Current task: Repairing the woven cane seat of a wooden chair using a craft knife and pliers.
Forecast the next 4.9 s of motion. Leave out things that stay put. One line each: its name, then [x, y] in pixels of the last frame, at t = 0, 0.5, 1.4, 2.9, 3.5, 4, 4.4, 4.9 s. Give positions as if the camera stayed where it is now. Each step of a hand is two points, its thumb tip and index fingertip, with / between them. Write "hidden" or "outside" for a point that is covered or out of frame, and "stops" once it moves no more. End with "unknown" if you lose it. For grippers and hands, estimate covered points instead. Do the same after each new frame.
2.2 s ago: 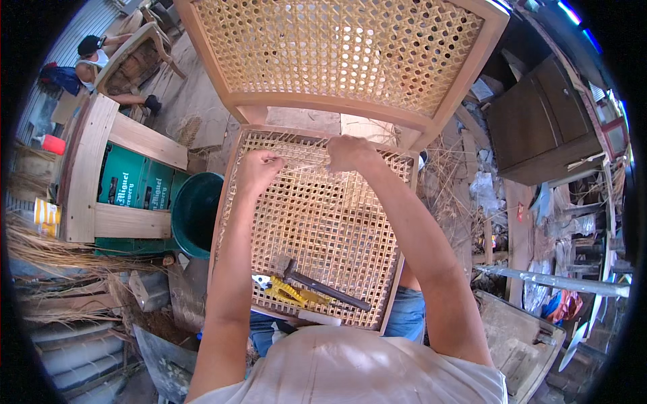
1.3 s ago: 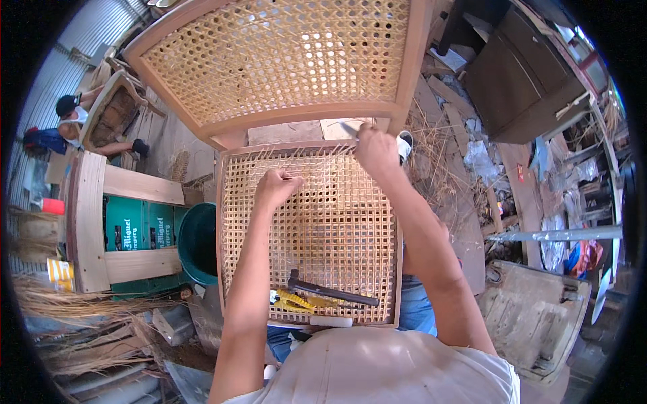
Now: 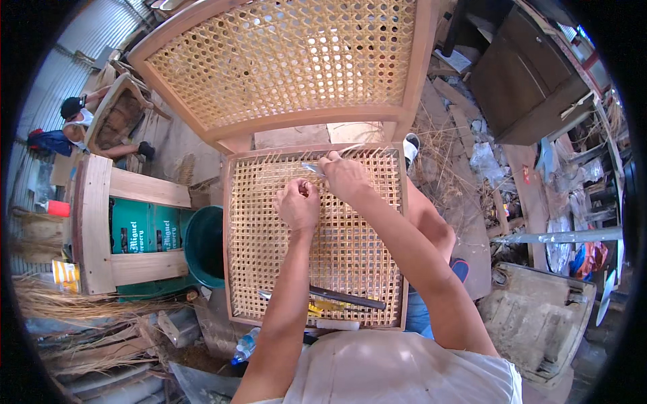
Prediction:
craft knife with white wrapped handle: [318, 171] [338, 151] [339, 142] [321, 155] [326, 166] [331, 159] [337, 173] [344, 143]
thin cane strand: [321, 168] [347, 151] [323, 164] [312, 166] [314, 171] [327, 169] [330, 163] [382, 140]
left hand: [309, 185]/[304, 184] [311, 187]/[306, 184] [301, 179]/[294, 180] [304, 171]/[298, 171] [305, 171]/[298, 174] [316, 174]/[308, 181] [312, 177]/[309, 178] [314, 178]/[312, 174]
right hand: [327, 175]/[327, 169] [348, 152]/[347, 148] [350, 145]/[349, 142] [330, 168]/[327, 162] [332, 171]/[329, 164] [344, 164]/[343, 153] [349, 170]/[333, 146] [353, 147]/[352, 145]

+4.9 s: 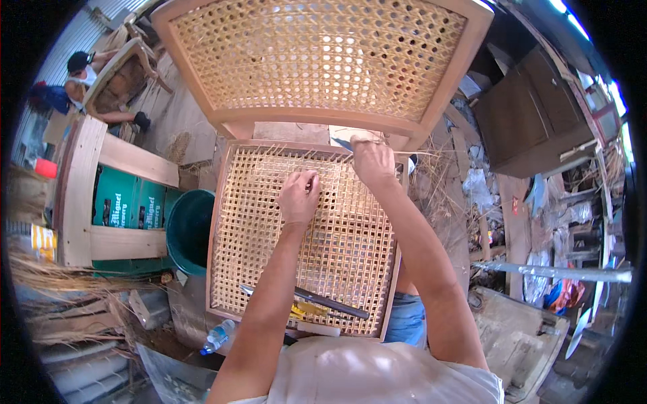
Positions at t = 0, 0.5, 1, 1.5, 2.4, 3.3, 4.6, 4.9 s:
craft knife with white wrapped handle: [351, 147] [335, 158] [341, 139] [348, 166] [338, 165] hidden hidden hidden
thin cane strand: [389, 151] [388, 160] [388, 108] [318, 159] [325, 162] [323, 162] [319, 162] [328, 163]
left hand: [315, 178]/[313, 174] [317, 179]/[315, 175] [332, 149]/[335, 154] [297, 159]/[292, 160] [310, 162]/[303, 162] [310, 162]/[306, 162] [310, 165]/[303, 168] [319, 166]/[312, 168]
right hand: [359, 153]/[358, 151] [334, 166]/[339, 161] [352, 138]/[351, 135] [352, 169]/[355, 163] [342, 162]/[343, 154] [340, 161]/[342, 152] [334, 164]/[334, 160] [341, 157]/[339, 153]

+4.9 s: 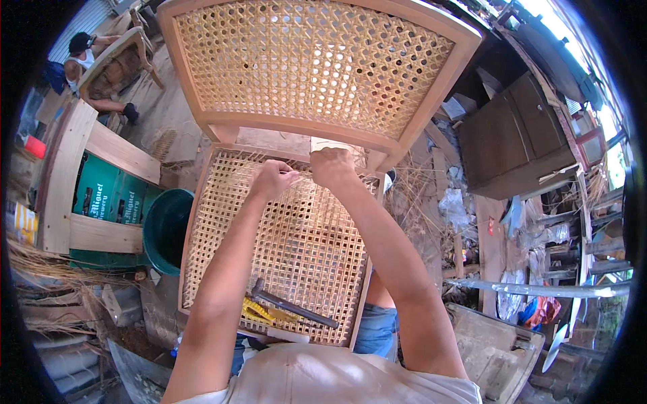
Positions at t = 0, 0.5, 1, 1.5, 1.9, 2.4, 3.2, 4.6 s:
craft knife with white wrapped handle: hidden [330, 170] [327, 186] [327, 169] [329, 160] [335, 161] [318, 169] [331, 244]
thin cane strand: [306, 174] [311, 174] [358, 175] [345, 163] [349, 156] [376, 139] [308, 167] [326, 172]
left hand: [298, 176]/[290, 177] [293, 165]/[288, 167] [303, 179]/[299, 175] [299, 182]/[297, 179] [298, 183]/[296, 179] [323, 162]/[324, 164] [297, 164]/[291, 163] [311, 178]/[299, 179]
right hand: [319, 169]/[318, 165] [337, 182]/[337, 170] [332, 185]/[326, 171] [332, 174]/[334, 170] [336, 162]/[335, 160] [346, 157]/[345, 152] [328, 166]/[325, 160] [328, 172]/[329, 165]

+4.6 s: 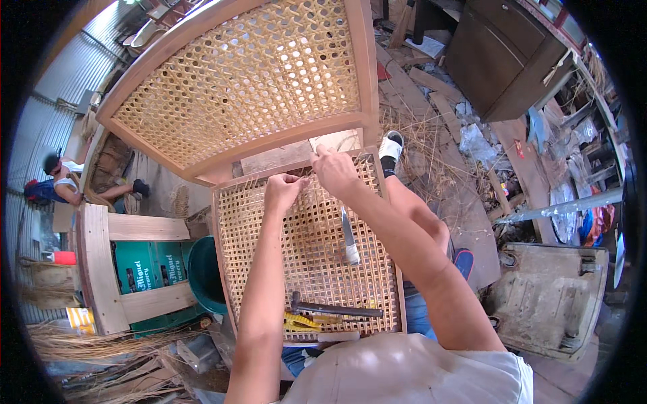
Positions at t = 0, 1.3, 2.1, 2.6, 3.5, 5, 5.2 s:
yellow-handled pliers: [295, 320] [295, 320] [295, 320] [295, 320] [283, 324] [334, 173] [332, 173]
thin cane strand: [311, 172] [323, 147] [323, 143] [323, 143] [333, 133] [323, 139] [322, 139]
left hand: [308, 181]/[298, 186] [304, 184]/[300, 178] [273, 192]/[276, 185] [292, 162]/[295, 164] [310, 156]/[312, 149] [322, 148]/[325, 145] [321, 150]/[323, 148]
right hand: [320, 169]/[319, 161] [319, 159]/[318, 151] [327, 344]/[317, 330] [333, 335]/[322, 328] [307, 326]/[289, 314] [339, 182]/[346, 175] [337, 183]/[345, 176]

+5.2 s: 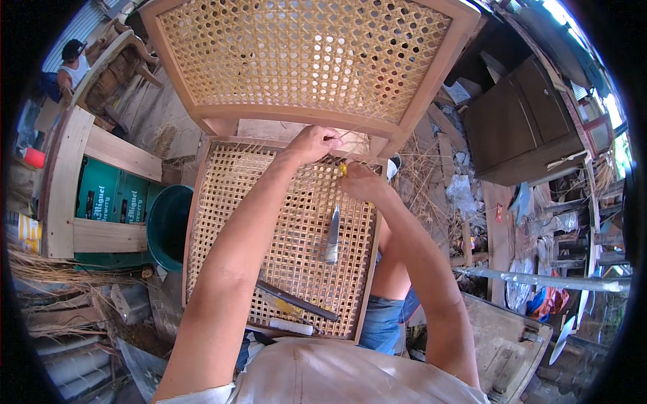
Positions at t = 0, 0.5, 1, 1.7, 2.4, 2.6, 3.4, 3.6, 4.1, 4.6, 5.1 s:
craft knife with white wrapped handle: [334, 235] [334, 235] [334, 235] [334, 235] [334, 233] [278, 212] [269, 192] [268, 203] [233, 253] [234, 285] [240, 293]
yellow-handled pliers: [343, 170] [360, 186] [366, 171] [327, 284] [316, 286] stops
thin cane strand: [349, 134] [322, 127] [265, 153] [244, 175] [203, 158] [199, 187] [187, 236] [173, 256] [163, 269] [150, 282] [118, 270]
left hand: [339, 143]/[340, 143] [302, 156]/[309, 156] [248, 202]/[252, 196] [230, 197]/[235, 196] [198, 188]/[201, 183] [195, 210]/[200, 203] [185, 264]/[187, 267] [162, 262]/[164, 258] [194, 262]/[202, 253] [183, 269]/[193, 255] [136, 255]/[141, 236]
right hand: [343, 181]/[350, 177] [357, 195]/[365, 184] [359, 184]/[367, 173] [319, 292]/[329, 269] [338, 240]/[340, 229] [270, 215]/[272, 211] [249, 183]/[255, 191] [248, 195]/[255, 201] [216, 264]/[216, 250] [215, 290]/[214, 291] [245, 293]/[236, 293]

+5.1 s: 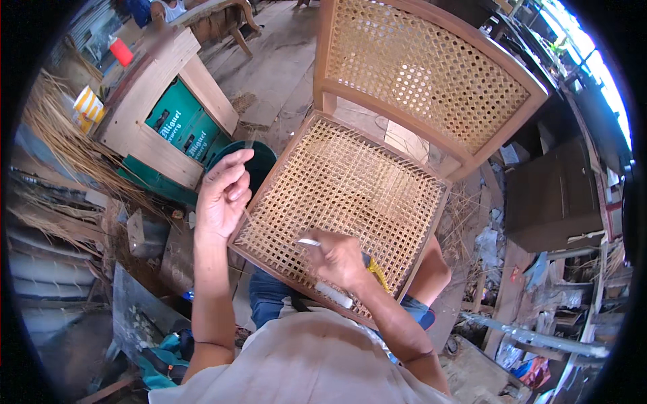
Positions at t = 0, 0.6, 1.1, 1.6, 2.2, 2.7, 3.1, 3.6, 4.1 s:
craft knife with white wrapped handle: [314, 243] [344, 151] [319, 139] [317, 139] [311, 137] [316, 137] [329, 138] [310, 131] [346, 118]
thin cane strand: [253, 157] [270, 141] [291, 136] [296, 139] [298, 136] [301, 138] [268, 145] [266, 146] [292, 130]
left hand: [235, 168]/[247, 154] [293, 127]/[292, 125] [293, 131]/[293, 132] [301, 136]/[298, 137] [297, 134]/[294, 137] [304, 138]/[302, 137] [303, 139]/[302, 136] [300, 137]/[298, 135] [315, 124]/[316, 119]
right hand: [314, 248]/[306, 244] [343, 155]/[340, 146] [325, 138]/[327, 137] [322, 141]/[323, 141] [320, 144]/[321, 146] [326, 141]/[327, 142] [325, 142]/[332, 135] [314, 140]/[314, 134] [353, 129]/[355, 119]

